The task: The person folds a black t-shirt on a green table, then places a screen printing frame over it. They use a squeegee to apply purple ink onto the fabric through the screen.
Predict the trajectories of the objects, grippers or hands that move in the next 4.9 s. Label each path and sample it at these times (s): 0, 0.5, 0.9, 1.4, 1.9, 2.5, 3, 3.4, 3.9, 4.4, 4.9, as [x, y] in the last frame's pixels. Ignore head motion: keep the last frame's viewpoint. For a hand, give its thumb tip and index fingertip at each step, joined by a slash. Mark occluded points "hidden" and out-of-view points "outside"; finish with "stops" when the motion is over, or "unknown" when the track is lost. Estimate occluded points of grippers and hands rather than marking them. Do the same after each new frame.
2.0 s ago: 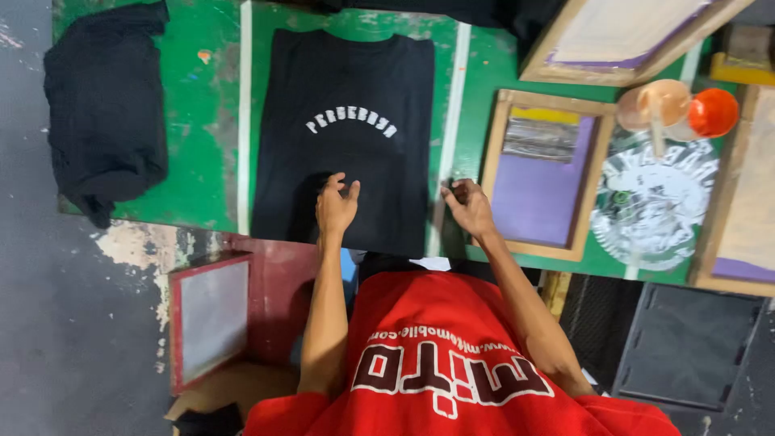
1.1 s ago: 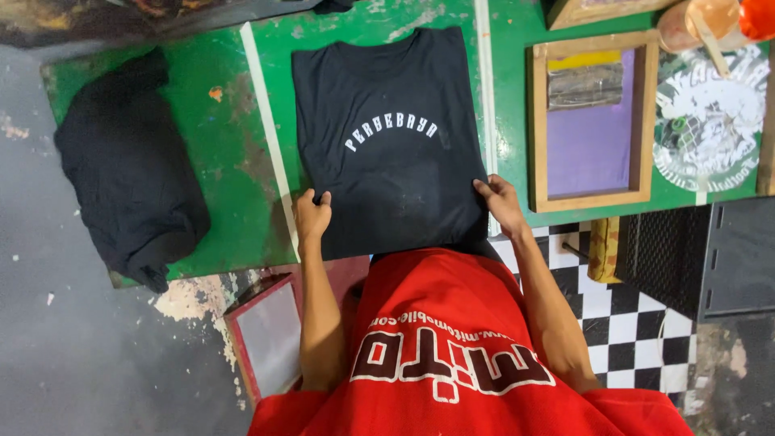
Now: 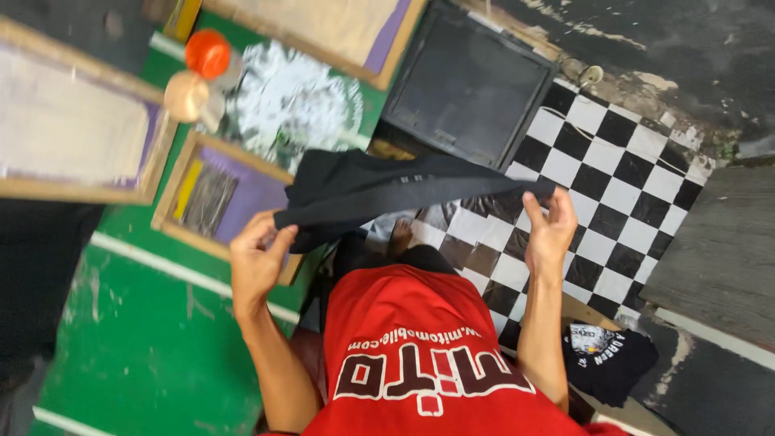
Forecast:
black t-shirt with white lettering: [394, 191] [500, 79] [391, 125] stops
left hand: [291, 228]/[291, 223] [441, 34]/[429, 19] [463, 86]/[458, 79] [417, 160]/[402, 150] [333, 404]/[312, 399] outside outside outside outside outside outside
right hand: [523, 193]/[539, 184] [579, 86]/[603, 89] [504, 104]/[499, 103] [444, 128]/[437, 129] [363, 320]/[354, 324] outside outside outside outside outside outside

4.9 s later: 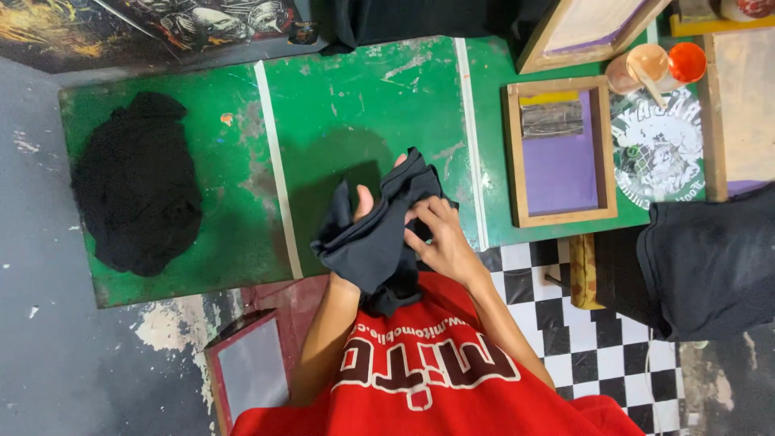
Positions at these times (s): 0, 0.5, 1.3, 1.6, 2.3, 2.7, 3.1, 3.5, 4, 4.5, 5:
plain black t-shirt: [381, 236] [393, 238] [385, 208] [374, 220] [374, 202] [368, 192] [370, 188] [373, 197] [379, 198] [375, 201] [400, 215]
left hand: [394, 190]/[399, 160] [390, 249]/[388, 180] [368, 193]/[368, 190] [398, 210]/[398, 175] [383, 213]/[378, 214] [393, 226]/[393, 208] [386, 225]/[384, 205] [367, 221]/[367, 221] [380, 219]/[367, 230] [366, 225]/[340, 233] [373, 167]/[376, 148]
right hand: [401, 234]/[406, 222] [414, 203]/[401, 190] [403, 208]/[417, 220] [408, 211]/[429, 228] [403, 218]/[403, 225] [394, 219]/[397, 226] [404, 217]/[407, 222] [406, 235]/[414, 239] [418, 216]/[418, 221] [410, 237]/[417, 244] [414, 226]/[400, 211]

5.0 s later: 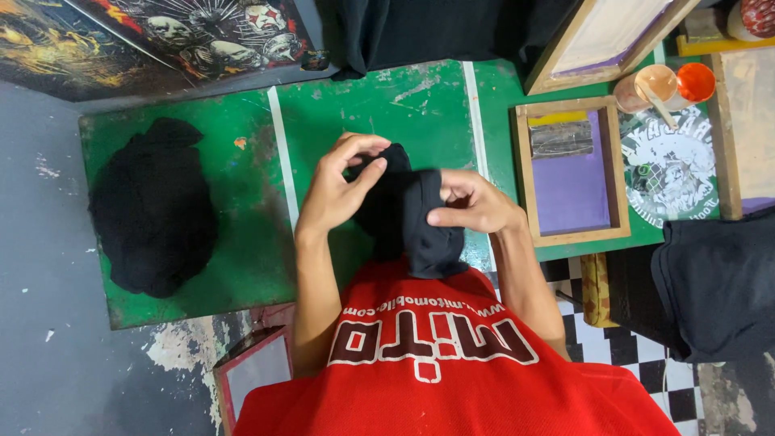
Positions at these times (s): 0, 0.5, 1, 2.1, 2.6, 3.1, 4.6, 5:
plain black t-shirt: [409, 208] [413, 179] [415, 175] [390, 182] [394, 175] [385, 181] [389, 185] [395, 180]
left hand: [384, 163]/[387, 145] [402, 180]/[400, 176] [376, 184]/[383, 165] [369, 183]/[358, 176] [383, 193]/[365, 210] [356, 187]/[341, 188] [366, 204]/[375, 204] [376, 210]/[383, 197]
right hand: [423, 218]/[410, 204] [435, 172]/[443, 123] [450, 154]/[471, 169] [416, 178]/[410, 159] [390, 176]/[402, 171] [422, 173]/[423, 173] [415, 202]/[420, 207] [392, 201]/[408, 186]

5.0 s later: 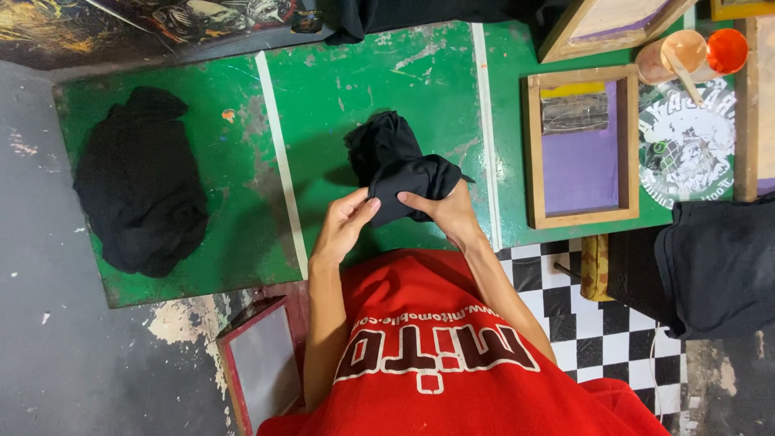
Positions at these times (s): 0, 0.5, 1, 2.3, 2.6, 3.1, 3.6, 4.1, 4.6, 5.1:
plain black t-shirt: [397, 170] [390, 178] [393, 179] [400, 176] [404, 180] [398, 157] [403, 166] [405, 168] [404, 174] [388, 199]
left hand: [377, 201]/[385, 186] [338, 200]/[341, 188] [353, 206]/[343, 179] [394, 203]/[399, 195] [384, 202]/[387, 191] [409, 206]/[418, 206] [371, 222]/[376, 225] [400, 215]/[403, 213] [390, 241]/[387, 242] [308, 206]/[330, 219]
right hand: [394, 194]/[412, 176] [422, 194]/[430, 179] [432, 185]/[423, 180] [420, 206]/[418, 184] [447, 177]/[441, 165] [419, 198]/[444, 168] [452, 194]/[447, 188] [427, 213]/[431, 184] [402, 226]/[395, 213] [431, 197]/[437, 193]

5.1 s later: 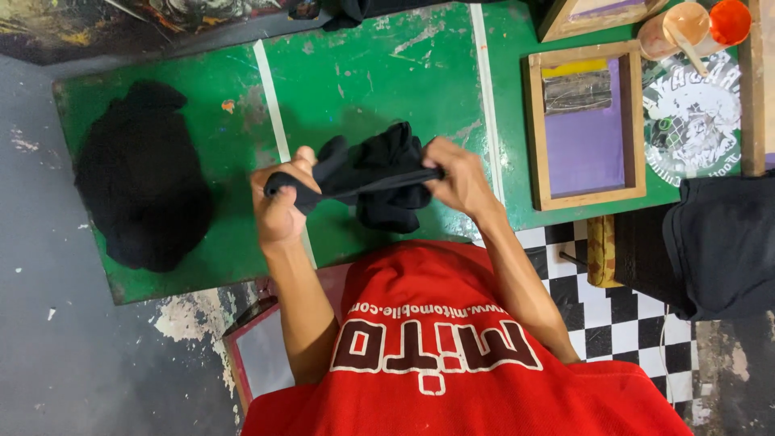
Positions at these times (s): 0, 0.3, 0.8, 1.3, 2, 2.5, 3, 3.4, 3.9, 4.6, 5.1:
plain black t-shirt: [375, 177] [380, 162] [397, 149] [404, 149] [403, 152] [397, 155] [387, 156] [389, 157] [389, 160] [384, 157] [382, 157]
left hand: [289, 183]/[315, 197] [270, 144]/[284, 162] [354, 186]/[347, 146] [394, 193]/[396, 188] [378, 190]/[372, 192] [384, 200]/[386, 206] [386, 199]/[382, 177] [373, 181]/[372, 199] [375, 186]/[360, 206] [391, 203]/[388, 195] [389, 207]/[392, 207]
right hand: [422, 177]/[427, 172] [410, 181]/[442, 176] [408, 184]/[407, 187] [413, 201]/[410, 188] [404, 197]/[404, 201] [404, 216]/[410, 219] [408, 200]/[407, 198] [413, 207]/[416, 207] [412, 213]/[412, 215] stops

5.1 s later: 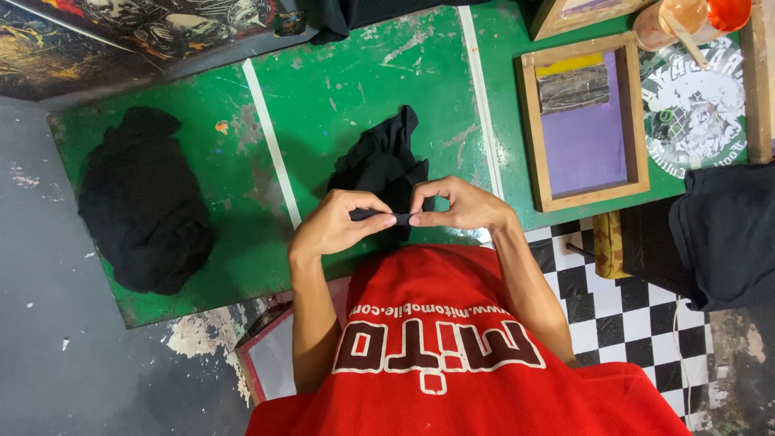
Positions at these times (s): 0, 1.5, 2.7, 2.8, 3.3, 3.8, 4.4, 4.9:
left hand: [393, 219]/[396, 219] [395, 206]/[392, 207] [401, 197]/[405, 187] [400, 197]/[406, 189] [396, 183]/[410, 173] [404, 178]/[407, 165] [394, 165]/[400, 160] [412, 197]/[413, 181]
right hand: [412, 226]/[415, 223] [407, 209]/[410, 210] [409, 194]/[402, 193] [410, 197]/[402, 194] [408, 178]/[416, 154] [408, 169]/[420, 164] [411, 179]/[413, 185] [411, 194]/[411, 198]

